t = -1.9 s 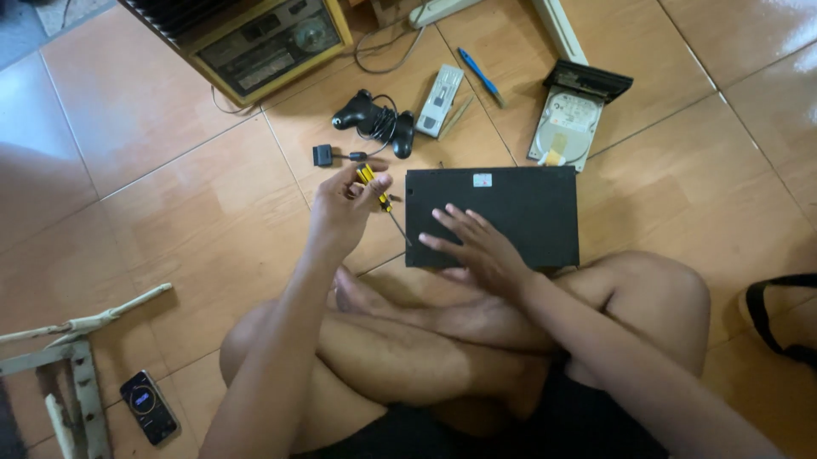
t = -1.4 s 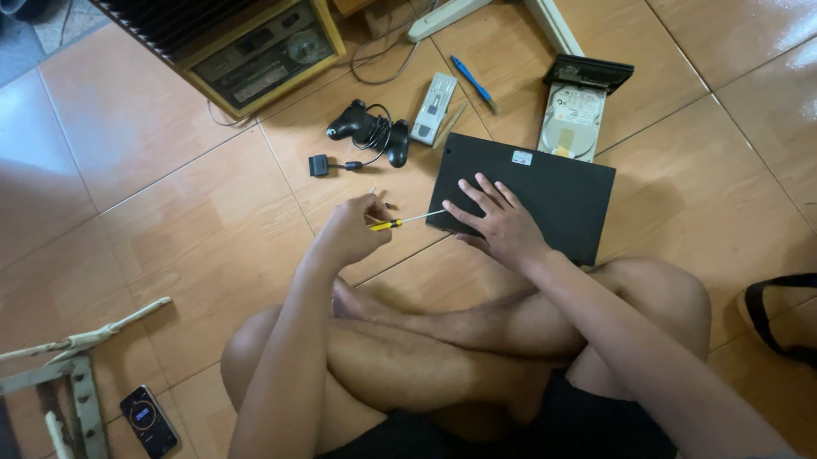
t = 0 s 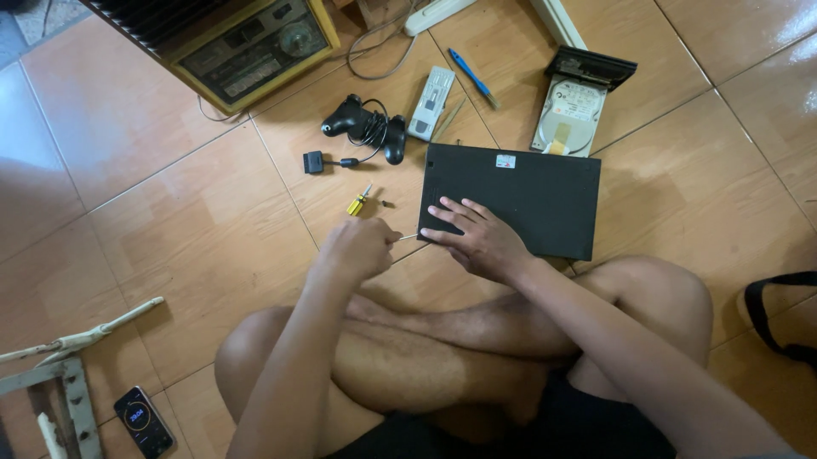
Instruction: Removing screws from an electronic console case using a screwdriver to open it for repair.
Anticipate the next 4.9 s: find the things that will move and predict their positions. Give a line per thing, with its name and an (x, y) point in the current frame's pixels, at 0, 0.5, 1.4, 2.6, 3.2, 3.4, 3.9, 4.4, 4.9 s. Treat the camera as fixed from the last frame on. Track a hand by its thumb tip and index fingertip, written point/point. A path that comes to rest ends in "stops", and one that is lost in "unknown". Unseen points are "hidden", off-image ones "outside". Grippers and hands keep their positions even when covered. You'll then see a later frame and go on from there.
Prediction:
left hand: (390, 252)/(398, 243) (401, 248)/(403, 248) (412, 244)/(426, 242) (413, 239)/(411, 227) (411, 241)/(413, 235) (415, 240)/(413, 234) (415, 239)/(417, 245) (417, 238)/(417, 238) (421, 236)/(423, 242)

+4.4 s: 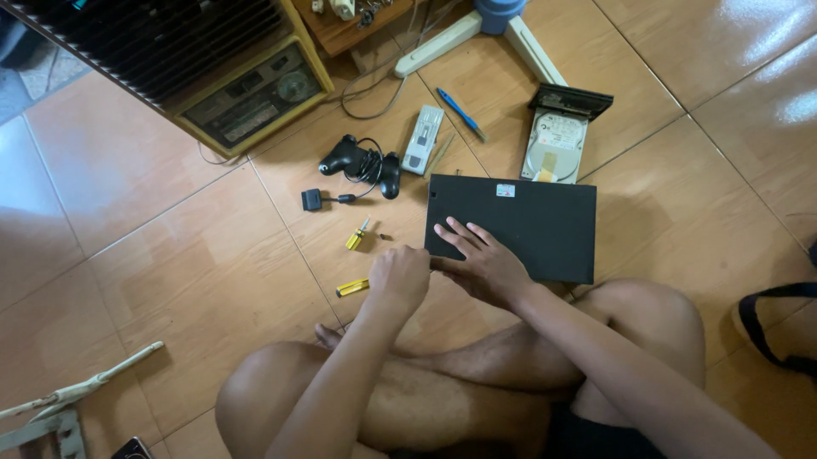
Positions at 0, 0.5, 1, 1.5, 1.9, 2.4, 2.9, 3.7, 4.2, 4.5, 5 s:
right hand: (444, 273)/(418, 259) (443, 273)/(423, 260) (443, 272)/(429, 255) (443, 272)/(421, 260) (443, 272)/(422, 260) (441, 273)/(427, 259) (446, 272)/(433, 250) (443, 272)/(430, 259) (445, 272)/(431, 254) (446, 273)/(424, 256) (444, 270)/(424, 255)

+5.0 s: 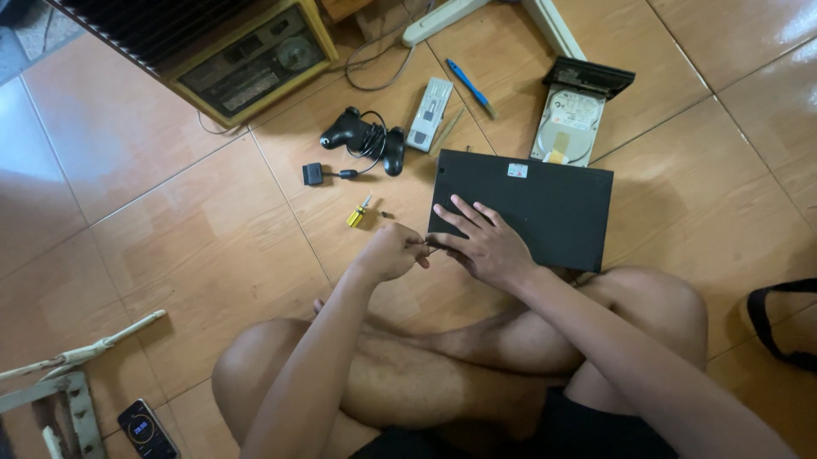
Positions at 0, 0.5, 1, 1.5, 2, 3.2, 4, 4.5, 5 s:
long yellow-handled screwdriver: (389, 258) (390, 257) (377, 262) (433, 239) (426, 202) (440, 235) (427, 235) (425, 234) (433, 238)
left hand: (426, 249)/(429, 259) (422, 252)/(430, 255) (410, 233)/(421, 239) (383, 189)/(403, 194) (438, 216)/(429, 196) (440, 255)/(441, 237) (437, 234)/(438, 226) (435, 233)/(434, 206) (442, 238)/(455, 220)
right hand: (446, 251)/(425, 235) (450, 254)/(434, 238) (442, 257)/(448, 245) (442, 261)/(440, 232) (442, 256)/(451, 216) (445, 254)/(448, 231) (422, 239)/(422, 229) (418, 242)/(418, 236) (445, 243)/(442, 244)

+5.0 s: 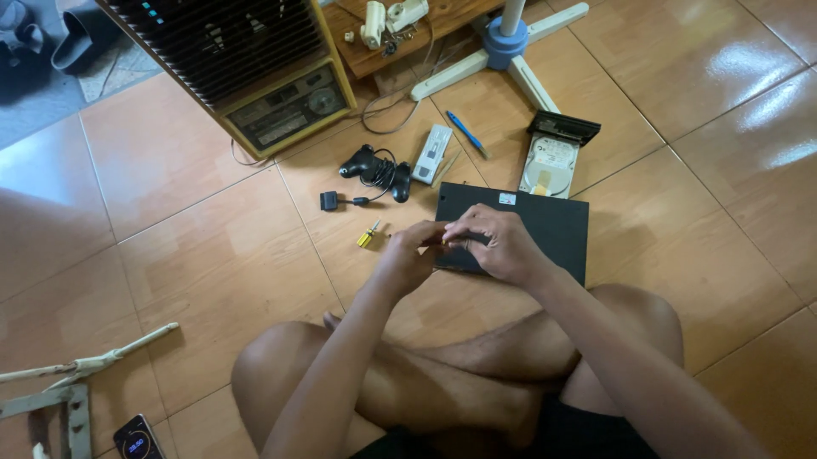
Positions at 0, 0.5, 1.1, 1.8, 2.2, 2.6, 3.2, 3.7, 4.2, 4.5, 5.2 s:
long yellow-handled screwdriver: (437, 242) (429, 240) (427, 245) (426, 243) (429, 242) (433, 246) (427, 243) (422, 242) (423, 240) (422, 248) (399, 220)
left hand: (444, 247)/(455, 230) (440, 250)/(441, 235) (441, 252)/(437, 244) (449, 253)/(436, 239) (441, 252)/(434, 240) (440, 258)/(438, 242) (434, 252)/(434, 243) (432, 251)/(424, 241) (437, 248)/(426, 237) (439, 263)/(435, 246) (414, 231)/(406, 233)
right hand: (448, 242)/(445, 243) (443, 239)/(430, 244) (434, 245)/(428, 245) (434, 243)/(429, 241) (428, 244)/(432, 233) (416, 258)/(418, 240) (426, 243)/(430, 234) (421, 243)/(421, 236) (427, 241)/(420, 232) (423, 259)/(421, 245) (433, 263)/(437, 254)

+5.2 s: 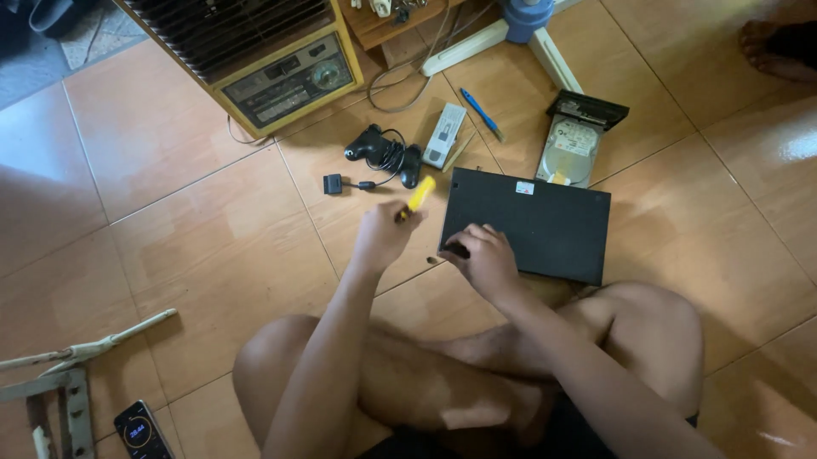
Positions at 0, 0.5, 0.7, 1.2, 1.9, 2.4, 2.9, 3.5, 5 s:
black game console: (525, 226) (525, 226) (525, 226) (525, 226) (525, 226) (521, 227) (516, 235) (515, 230) (488, 264)
long yellow-handled screwdriver: (408, 209) (422, 231) (424, 230) (420, 235) (422, 235) (424, 234) (425, 232) (419, 257) (386, 213)
long metal screw: hidden hidden hidden hidden (421, 217) (429, 190) (483, 181) stops
left hand: (425, 221)/(416, 223) (423, 240)/(414, 233) (432, 236)/(431, 227) (440, 245)/(446, 230) (433, 220)/(428, 236) (428, 210)/(423, 201) (443, 241)/(441, 227) (438, 232)/(433, 214) (394, 214)/(402, 213)
right hand: (444, 256)/(449, 246) (447, 256)/(447, 256) (447, 251)/(450, 247) (445, 259)/(451, 255) (564, 215)/(564, 207) (592, 215)/(606, 216) (595, 221)/(601, 218) (596, 210)/(623, 212) (543, 213)/(547, 220)

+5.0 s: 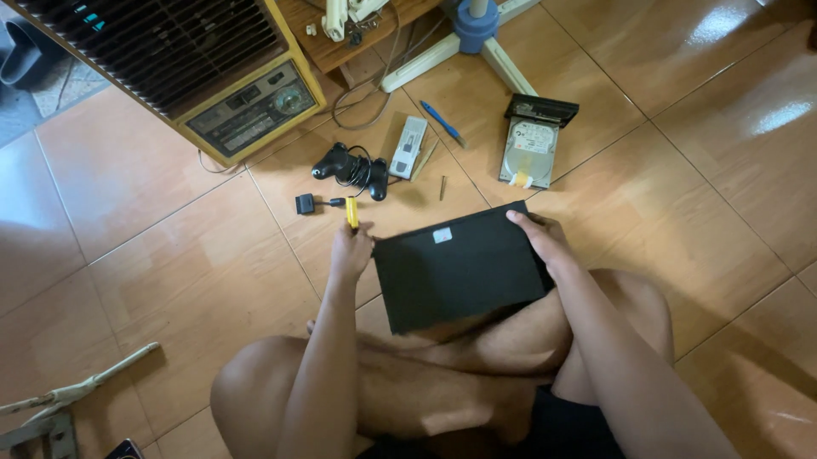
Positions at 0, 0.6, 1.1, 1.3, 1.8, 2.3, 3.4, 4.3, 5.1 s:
black game console: (460, 268) (460, 279) (458, 280) (459, 280) (458, 279) (435, 273) (432, 277) stops
long yellow-handled screwdriver: (354, 227) (367, 240) (343, 236) (356, 234) (360, 237) (343, 207) (438, 244) (447, 249) (449, 251)
left hand: (361, 227)/(371, 226) (382, 245)/(375, 251) (360, 241)/(361, 249) (374, 236)/(378, 234) (378, 243)/(369, 248) (350, 195)/(355, 201) (432, 260)/(447, 234) (451, 250)/(455, 258) (447, 258)/(467, 244)
right hand: (504, 212)/(511, 219) (512, 208)/(512, 225) (503, 205)/(510, 227) (503, 206)/(509, 230) (508, 213)/(508, 230) (490, 222)/(488, 225) (471, 256)/(480, 225) stops

